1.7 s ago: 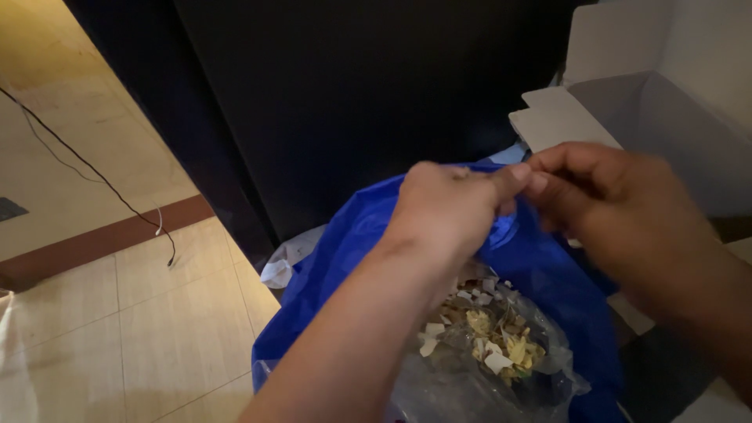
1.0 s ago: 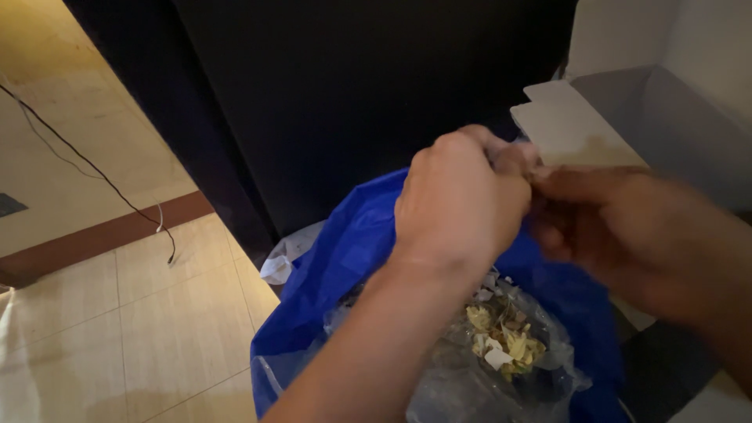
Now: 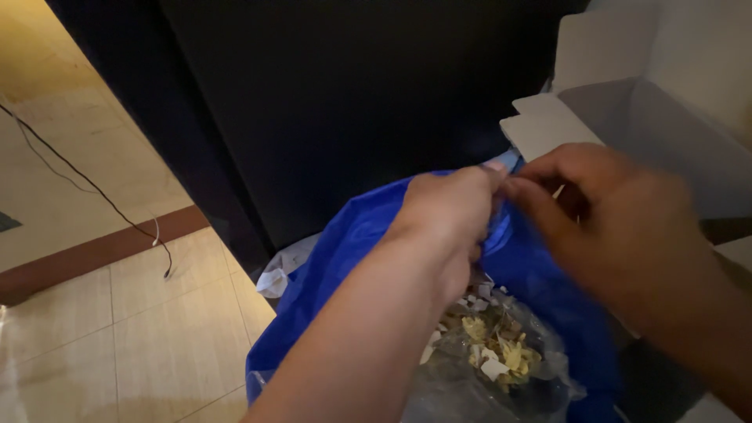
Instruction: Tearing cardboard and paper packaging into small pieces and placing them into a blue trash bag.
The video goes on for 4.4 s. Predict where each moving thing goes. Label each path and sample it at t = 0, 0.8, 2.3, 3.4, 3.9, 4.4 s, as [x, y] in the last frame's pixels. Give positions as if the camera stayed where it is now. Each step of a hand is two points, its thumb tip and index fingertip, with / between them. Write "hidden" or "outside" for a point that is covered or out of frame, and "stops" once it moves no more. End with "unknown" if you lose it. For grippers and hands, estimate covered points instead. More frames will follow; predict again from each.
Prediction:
small brown cardboard scrap: [502, 182] hidden [491, 165] hidden hidden hidden
left hand: [497, 166]/[496, 191] [490, 144]/[466, 148] [497, 176]/[503, 197] [495, 164]/[515, 194] [477, 215]/[480, 230] [480, 191]/[491, 181]
right hand: [520, 189]/[525, 171] [500, 162]/[504, 173] [509, 157]/[510, 184] [510, 176]/[504, 199] [639, 163]/[628, 174] unknown

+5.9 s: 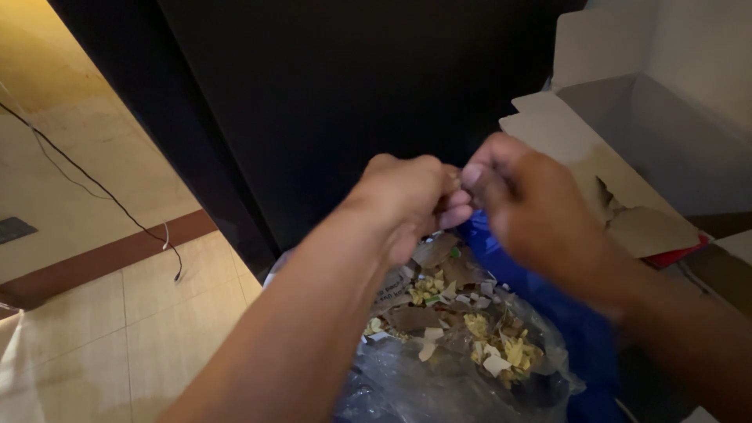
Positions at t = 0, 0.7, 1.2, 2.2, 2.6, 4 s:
small brown cardboard scrap: [461, 180] [496, 183] [491, 169] [494, 173] [472, 178] hidden
left hand: [451, 172]/[460, 175] [468, 176]/[485, 172] [482, 168]/[483, 186] [489, 156]/[472, 183] [463, 175]/[464, 196] [511, 197]/[498, 180]
right hand: [467, 178]/[468, 183] [500, 190]/[496, 193] [511, 156]/[501, 162] [502, 172]/[497, 186] [485, 186]/[479, 173] [526, 188]/[532, 191]

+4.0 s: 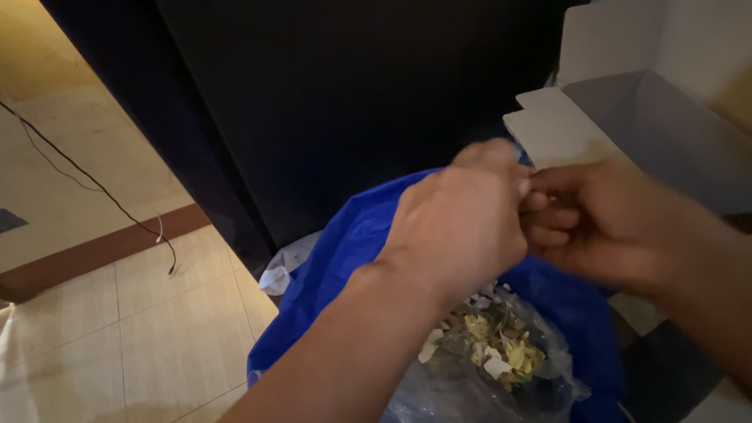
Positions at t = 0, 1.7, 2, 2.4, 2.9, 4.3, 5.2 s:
small brown cardboard scrap: hidden hidden hidden hidden [503, 206] [514, 184] [516, 173]
left hand: [518, 195]/[504, 177] [491, 221]/[451, 148] [483, 191]/[428, 155] [476, 173]/[433, 164] [500, 197]/[506, 229] [514, 182]/[490, 185] [519, 161]/[506, 174]
right hand: [531, 185]/[537, 189] [729, 125]/[716, 124] [605, 146]/[592, 137] [497, 205]/[484, 184] [514, 211]/[507, 198] [525, 197]/[519, 191] [537, 171]/[519, 180]

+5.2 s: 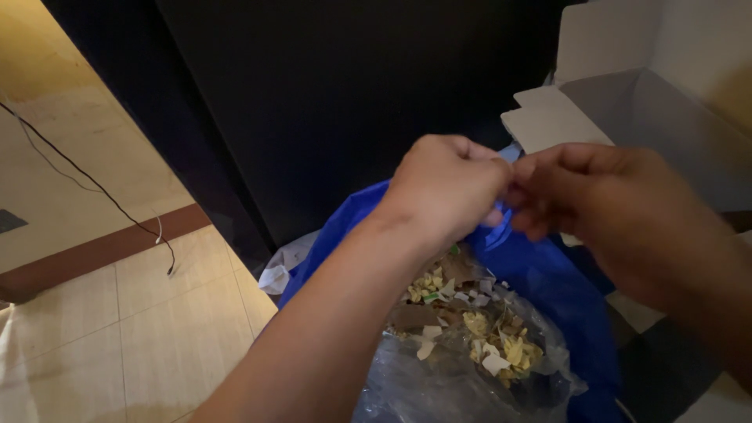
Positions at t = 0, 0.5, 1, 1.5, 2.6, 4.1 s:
small brown cardboard scrap: [512, 174] [499, 196] [497, 185] [499, 185] hidden hidden
left hand: [515, 163]/[502, 175] [487, 195]/[493, 207] [486, 180]/[493, 207] [489, 177]/[494, 197] [526, 182]/[515, 167] [467, 221]/[450, 245]
right hand: [533, 172]/[516, 181] [518, 203]/[507, 194] [517, 191]/[506, 182] [517, 194]/[508, 188] [551, 167]/[550, 184] unknown

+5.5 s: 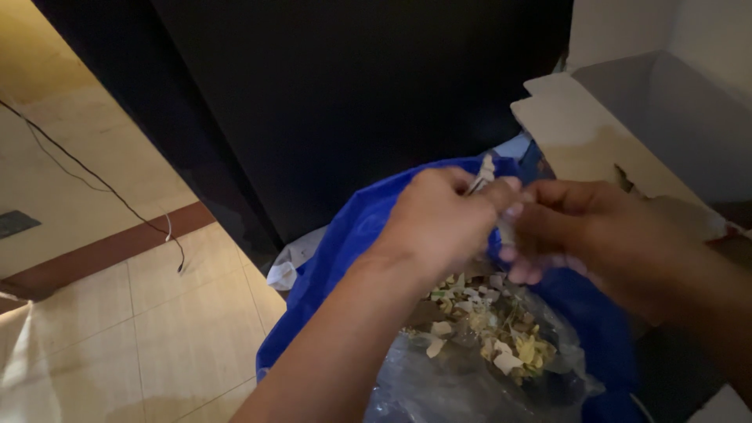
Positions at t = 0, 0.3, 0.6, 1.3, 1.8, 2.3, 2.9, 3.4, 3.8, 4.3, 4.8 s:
torn pale cardboard piece: [491, 182] [492, 217] [494, 217] [518, 187] [514, 203] [507, 214] [482, 184] [537, 163] [518, 156] [496, 147] [523, 159]
left hand: [506, 181]/[489, 206] [493, 198]/[494, 224] [482, 208]/[498, 224] [511, 198]/[514, 206] [525, 177]/[517, 202] [506, 188]/[524, 195] [480, 171]/[489, 188] [531, 171]/[526, 194] [535, 155]/[534, 182] [535, 155]/[509, 167] [522, 160]/[505, 166]
right hand: [523, 207]/[510, 223] [506, 219]/[509, 239] [505, 222]/[510, 237] [537, 184]/[533, 184] [548, 175]/[519, 200] [533, 195]/[537, 199] [553, 184]/[555, 179] [571, 161]/[560, 140] [562, 168]/[548, 159] [545, 174]/[548, 180] [537, 172]/[543, 147]

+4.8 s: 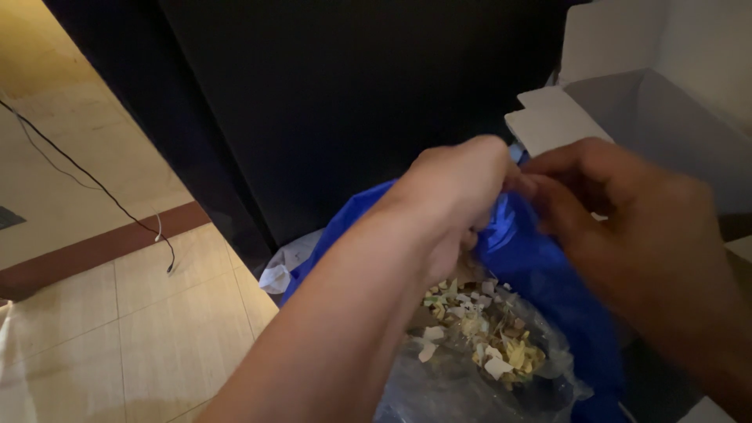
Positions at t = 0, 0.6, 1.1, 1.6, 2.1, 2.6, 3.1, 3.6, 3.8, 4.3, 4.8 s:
torn pale cardboard piece: [517, 174] [558, 148] [492, 152] [497, 217] [492, 213] [499, 216] [509, 221] [499, 202] [511, 201] [534, 187] [523, 191]
left hand: [516, 175]/[500, 180] [573, 177]/[536, 142] [519, 166]/[526, 176] [498, 197]/[497, 212] [494, 201]/[499, 203] [491, 196]/[508, 204] [514, 199]/[522, 217] [500, 200]/[501, 211] [504, 195]/[510, 208] [532, 182]/[534, 189] [523, 176]/[514, 205]
right hand: [531, 186]/[536, 163] [581, 152]/[575, 177] [550, 174]/[534, 178] unknown

